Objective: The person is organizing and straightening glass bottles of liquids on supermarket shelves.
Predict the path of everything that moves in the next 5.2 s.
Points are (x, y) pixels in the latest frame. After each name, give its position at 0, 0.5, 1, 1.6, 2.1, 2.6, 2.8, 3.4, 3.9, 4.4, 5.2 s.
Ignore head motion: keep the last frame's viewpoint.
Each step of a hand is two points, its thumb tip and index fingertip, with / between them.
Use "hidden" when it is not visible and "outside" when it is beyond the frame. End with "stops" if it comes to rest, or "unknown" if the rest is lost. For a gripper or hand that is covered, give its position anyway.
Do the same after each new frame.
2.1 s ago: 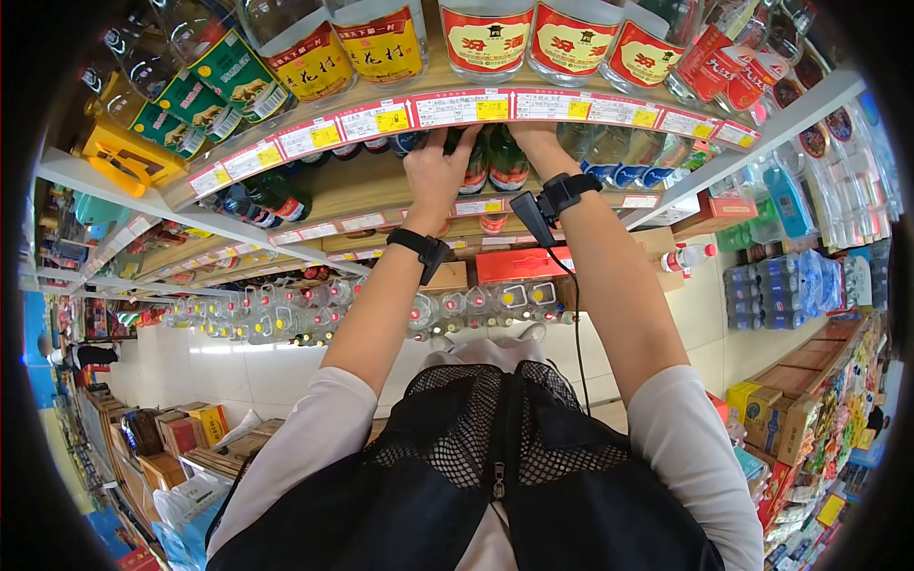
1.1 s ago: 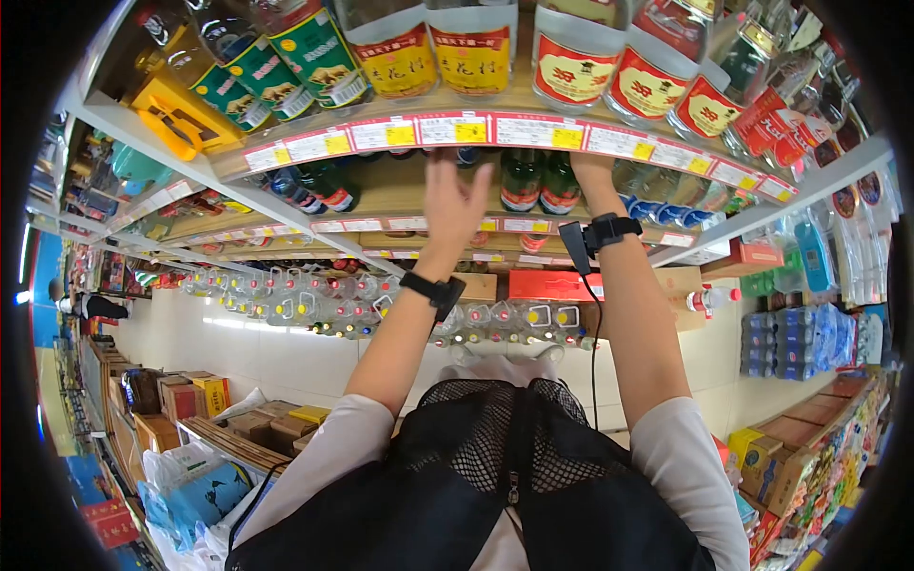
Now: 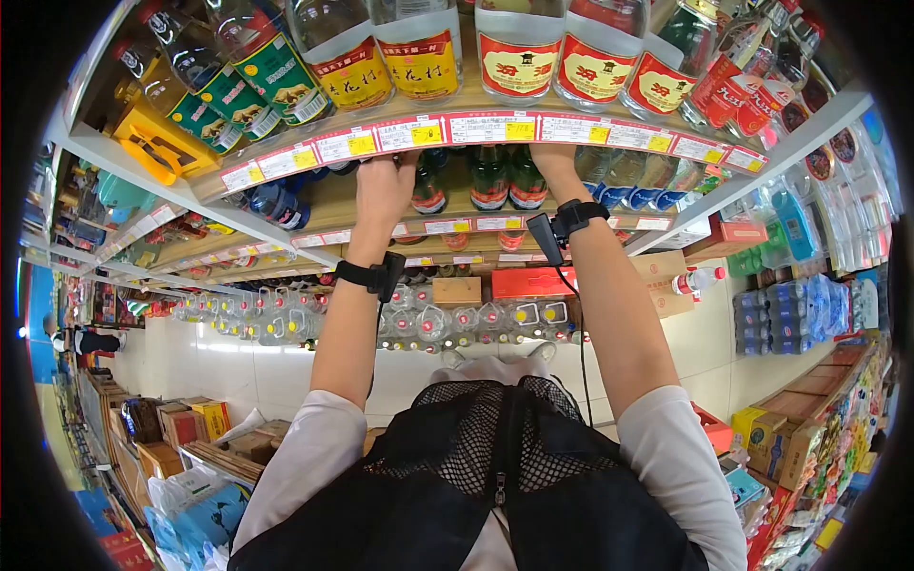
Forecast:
green glass bottle with red label: (426, 186) (451, 182) stops
blue glass bottle: (280, 207) (280, 207) (280, 207) (280, 207) (285, 206) (381, 191) (396, 187) stops
left hand: (412, 147)/(403, 144) (444, 140)/(433, 127) (443, 140)/(430, 128) (343, 192)/(305, 184) (256, 186)/(256, 186) (361, 158)/(354, 156) (380, 149)/(368, 143) (396, 147)/(382, 143) (388, 145)/(374, 144) (389, 151)/(380, 153) (380, 233)/(357, 213)
right hand: (518, 118)/(525, 111) (515, 118)/(522, 113) (519, 123)/(528, 116) (536, 123)/(543, 119) (536, 122)/(544, 116) (529, 119)/(537, 115) (528, 118)/(536, 114) (523, 120)/(531, 116) (522, 121)/(528, 115) (517, 124)/(521, 114) (533, 124)/(543, 121)

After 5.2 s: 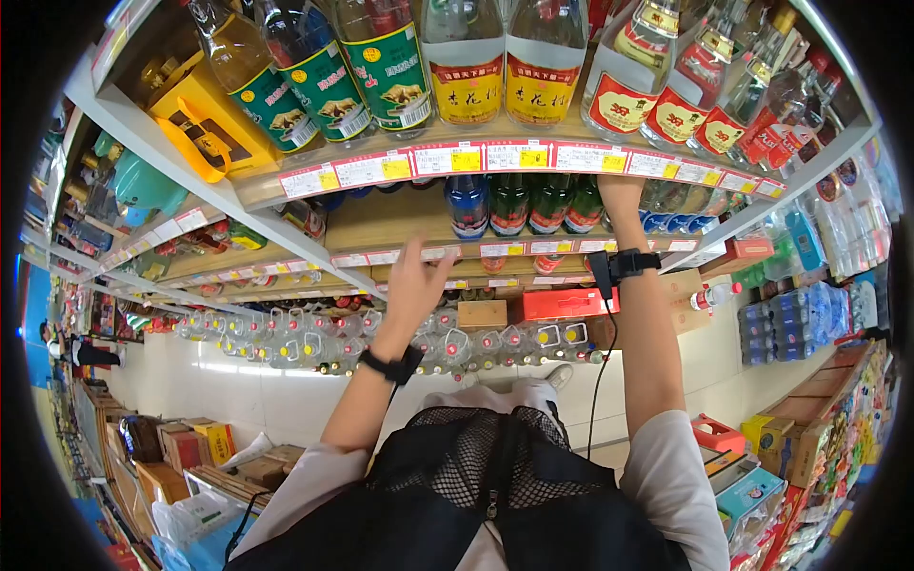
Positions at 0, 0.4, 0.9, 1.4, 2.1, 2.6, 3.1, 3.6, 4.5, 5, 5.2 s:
green glass bottle with red label: (508, 207) (508, 207) (508, 207) (550, 211) (519, 208) stops
blue glass bottle: (467, 207) (467, 207) (467, 207) (467, 207) (467, 207) (473, 195) (453, 194) (489, 191) (478, 208) (481, 208) (473, 210)
left hand: (452, 253)/(424, 232) (411, 360)/(404, 348) (470, 305)/(461, 286) (578, 175)/(556, 165) (583, 169)/(566, 166) (519, 175)/(502, 161) (523, 160)/(512, 151) (516, 184)/(498, 174) (483, 174)/(459, 173) (489, 178)/(461, 172) (482, 219)/(447, 198)
right hand: (595, 154)/(602, 151) (600, 166)/(604, 153) (602, 167)/(606, 153) (599, 173)/(603, 157) stops

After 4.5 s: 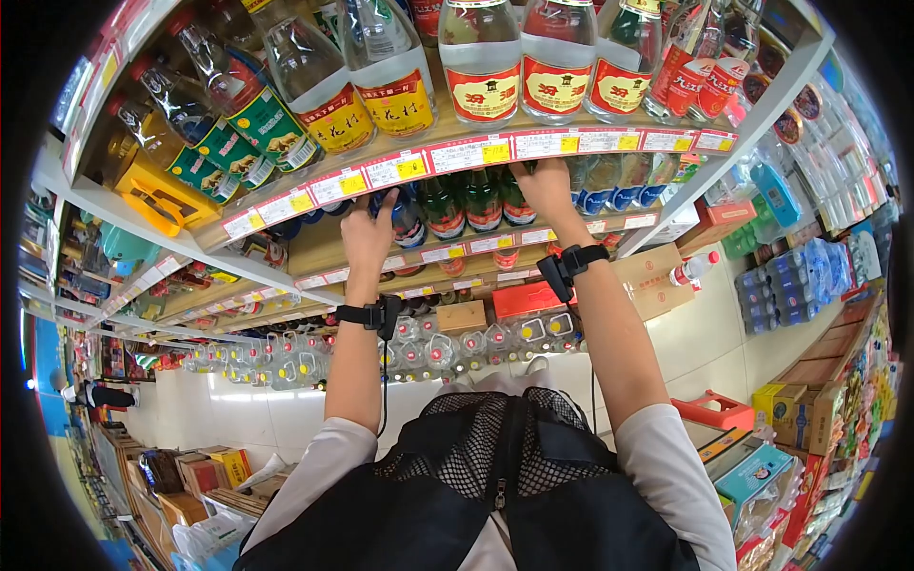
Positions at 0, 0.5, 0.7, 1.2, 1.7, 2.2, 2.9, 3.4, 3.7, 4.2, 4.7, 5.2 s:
clear bottle with green label and red cap: (188, 164) (188, 164) (188, 164) (188, 164) (188, 164) (189, 165) (222, 286) (281, 266) (269, 255) (267, 255) (264, 257) (259, 258)
left hand: (394, 188)/(378, 189) (400, 190)/(380, 189) (404, 229)/(375, 214) (372, 359)/(362, 346) (341, 362)/(334, 346) (341, 375)/(334, 359) (356, 377)/(350, 362) (283, 377)/(282, 366) (269, 359)/(269, 349) (274, 355)/(275, 344) (291, 363)/(291, 351) (288, 368)/(289, 357)
right hand: (509, 159)/(520, 148) (508, 158)/(521, 147) (506, 158)/(516, 139) (475, 232)/(492, 191) (219, 219)/(203, 194) (107, 154)/(126, 130) (196, 370)/(148, 307) (260, 278)/(247, 264) (240, 258)/(243, 238) (231, 234)/(244, 234) (230, 238)/(234, 228) (227, 235)/(228, 222)

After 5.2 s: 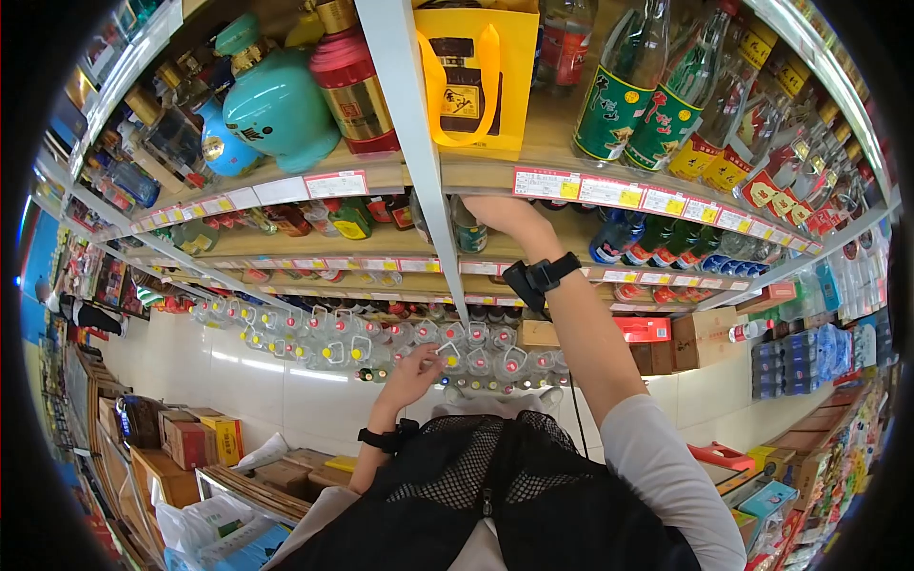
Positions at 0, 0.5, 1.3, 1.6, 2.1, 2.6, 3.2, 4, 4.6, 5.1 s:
clear bottle with green label and red cap: (620, 94) (620, 94) (610, 88) (643, 129) (523, 262) (521, 226) (504, 225) stops
clear bottle with green label and red cap: (677, 106) (677, 106) (677, 106) (677, 106) (677, 106) (677, 106) (677, 106) (677, 106) (677, 106) (653, 95)
left hand: (441, 360)/(437, 346) (445, 346)/(439, 332) (451, 346)/(446, 332) (448, 344)/(442, 328) (437, 350)/(429, 334) (430, 357)/(422, 343) (431, 356)/(425, 342) (437, 353)/(430, 340) (443, 355)/(438, 340) (443, 359)/(437, 344)
right hand: (458, 182)/(453, 167) (489, 233)/(507, 203) (599, 7)/(643, 1) (609, 118)/(658, 81) (512, 275)/(521, 247) (503, 210)/(520, 190) (504, 191)/(514, 175) (536, 227)/(549, 209) (713, 48)/(746, 27) (642, 26)/outside

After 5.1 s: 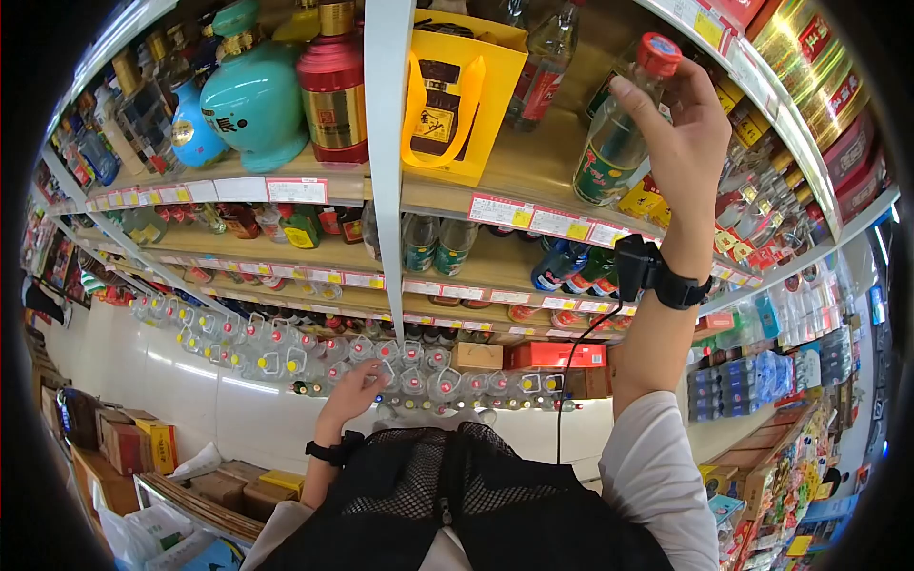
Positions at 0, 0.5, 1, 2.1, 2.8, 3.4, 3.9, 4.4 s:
clear bottle with green label and red cap: (618, 140) (627, 298) (509, 264) (487, 253) stops
clear bottle with yellow label and cap: (643, 197) (643, 197) (643, 197) (643, 197) (643, 197) (643, 197) (643, 197) (631, 160)
left hand: (385, 376)/(379, 361) (384, 376)/(377, 363) (380, 379)/(374, 368) (379, 377)/(372, 361) (398, 371)/(390, 356) (412, 380)/(407, 345) outside outside
right hand: (624, 79)/(647, 53) (673, 390)/(734, 372) (495, 256)/(498, 254) (497, 205)/(501, 196) (494, 205)/(499, 195) (529, 260)/(535, 244) (693, 139)/(727, 142) (658, 109)/(674, 126)

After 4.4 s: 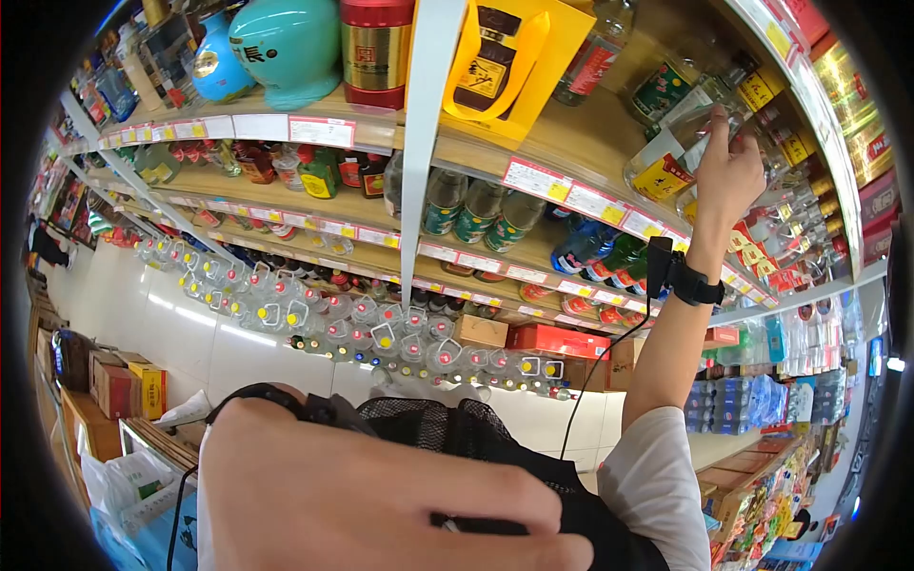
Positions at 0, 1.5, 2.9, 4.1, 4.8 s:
clear bottle with yellow label and cap: (683, 150) (599, 81) (606, 86) (606, 86) (612, 93)
clear bottle with yellow label and cap: (691, 203) (691, 203) (741, 173) (673, 127) (665, 127)
left hand: outside (407, 324)/(396, 319) (469, 337)/(467, 327) (550, 195)/(567, 125) (672, 60)/(635, 29)
right hand: (713, 105)/(724, 127) (561, 102)/(613, 109) (748, 122)/(767, 120) (683, 65)/(708, 62) (674, 97)/(692, 81)

